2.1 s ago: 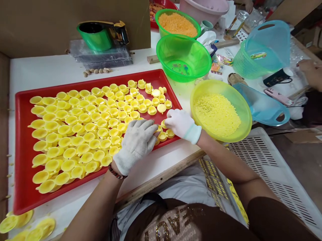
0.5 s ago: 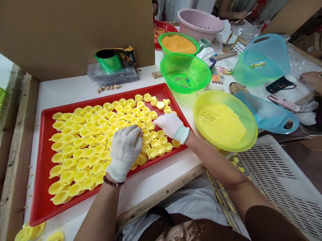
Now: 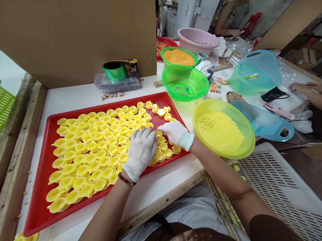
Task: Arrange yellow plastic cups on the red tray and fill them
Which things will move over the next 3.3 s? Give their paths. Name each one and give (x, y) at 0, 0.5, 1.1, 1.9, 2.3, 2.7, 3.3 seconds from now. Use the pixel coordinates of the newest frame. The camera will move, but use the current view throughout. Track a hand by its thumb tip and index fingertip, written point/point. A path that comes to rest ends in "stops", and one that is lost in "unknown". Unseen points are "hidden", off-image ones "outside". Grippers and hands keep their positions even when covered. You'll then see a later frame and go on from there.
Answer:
yellow plastic cup: (161, 112) (161, 112) (161, 112) (161, 112) (157, 108) (156, 107) (155, 110)
left hand: (158, 138)/(158, 136) (162, 135)/(161, 136) (172, 137)/(172, 135) (173, 123)/(172, 124) (159, 122)/(161, 123) (154, 118)/(154, 121) (154, 120)/(155, 122)
right hand: (165, 129)/(161, 130) (170, 125)/(167, 126) (172, 118)/(169, 118) (171, 109)/(166, 108) (162, 113)/(161, 111) (155, 109)/(157, 104) (160, 116)/(157, 114)

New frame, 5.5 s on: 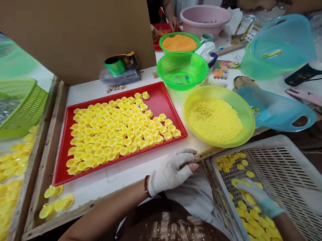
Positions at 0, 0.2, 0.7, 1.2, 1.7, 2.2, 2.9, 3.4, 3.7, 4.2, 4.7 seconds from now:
handful of yellow plastic cups: hidden (267, 183) (135, 125) (121, 128) (129, 127) (136, 122) (147, 131) stops
yellow plastic cup: hidden hidden hidden hidden hidden (149, 94) (138, 91) stops
yellow plastic cup: hidden hidden hidden hidden hidden hidden (144, 115) (150, 90) (144, 89) stops
left hand: (198, 166)/(201, 163) (203, 167)/(210, 161) (130, 116)/(141, 109) (111, 120)/(121, 113) (120, 117)/(132, 111) (130, 113)/(138, 107) (140, 119)/(149, 115) (139, 117)/(150, 116) (136, 116)/(146, 111) (140, 118)/(150, 115) (141, 119)/(149, 115)

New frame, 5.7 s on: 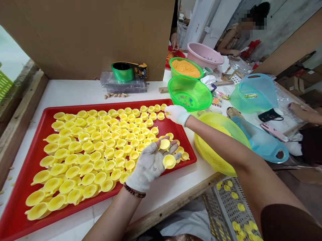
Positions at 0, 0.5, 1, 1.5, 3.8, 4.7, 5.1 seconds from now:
handful of yellow plastic cups: (169, 159) (173, 166) (171, 166) (167, 163) hidden hidden hidden
handful of yellow plastic cups: hidden hidden hidden hidden (247, 199) (158, 147) (170, 164)
left hand: (160, 141)/(166, 136) (164, 140)/(175, 136) (159, 141)/(173, 141) (153, 140)/(165, 133) (235, 199)/(231, 188) (152, 138)/(160, 134) (169, 153)/(172, 154)
right hand: (169, 115)/(166, 112) (168, 151)/(163, 151) (166, 117)/(165, 118) (165, 169)/(163, 165) (245, 189)/(242, 189) (162, 142)/(155, 140) (167, 126)/(168, 126)

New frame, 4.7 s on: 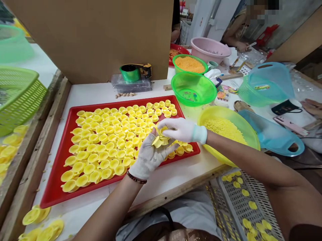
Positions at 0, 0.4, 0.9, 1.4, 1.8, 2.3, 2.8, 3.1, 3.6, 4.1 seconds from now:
handful of yellow plastic cups: (161, 138) (172, 152) (173, 154) (172, 154) (171, 151) (167, 150) (165, 149) (163, 147) (163, 146) (165, 144)
left hand: (156, 130)/(164, 126) (171, 143)/(174, 144) (174, 145)/(175, 145) (171, 145)/(173, 144) (171, 143)/(171, 142) (166, 140)/(169, 138) (162, 140)/(167, 138) (159, 138)/(166, 135) (159, 139)/(165, 134) (161, 137)/(167, 134)
right hand: (164, 133)/(158, 132) (170, 120)/(172, 120) (181, 126)/(179, 125) (170, 117)/(170, 118) (167, 116)/(167, 118) (171, 141)/(169, 138) (170, 122)/(170, 124) (167, 118)/(165, 120) (171, 132)/(171, 134) (167, 119)/(167, 122)

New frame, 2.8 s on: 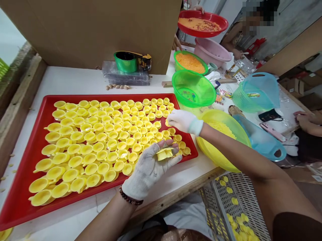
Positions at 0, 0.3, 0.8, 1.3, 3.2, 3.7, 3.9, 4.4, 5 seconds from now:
handful of yellow plastic cups: hidden hidden hidden hidden hidden hidden hidden (242, 203) (195, 175)
right hand: (169, 123)/(169, 125) (166, 119)/(163, 120) (171, 134)/(171, 136) (167, 119)/(166, 122) unknown

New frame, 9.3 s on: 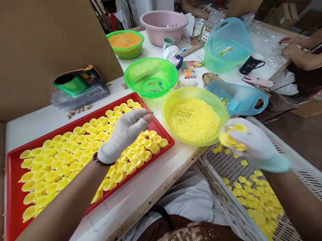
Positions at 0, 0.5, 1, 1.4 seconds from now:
handful of yellow plastic cups: (233, 137) (150, 100) (152, 110) hidden
left hand: (153, 117)/(153, 118) (138, 118)/(136, 118) (146, 109)/(146, 112) (132, 121)/(134, 121)
right hand: (223, 133)/(223, 128) (142, 98)/(147, 98) (144, 116)/(143, 109) (141, 118)/(143, 117)

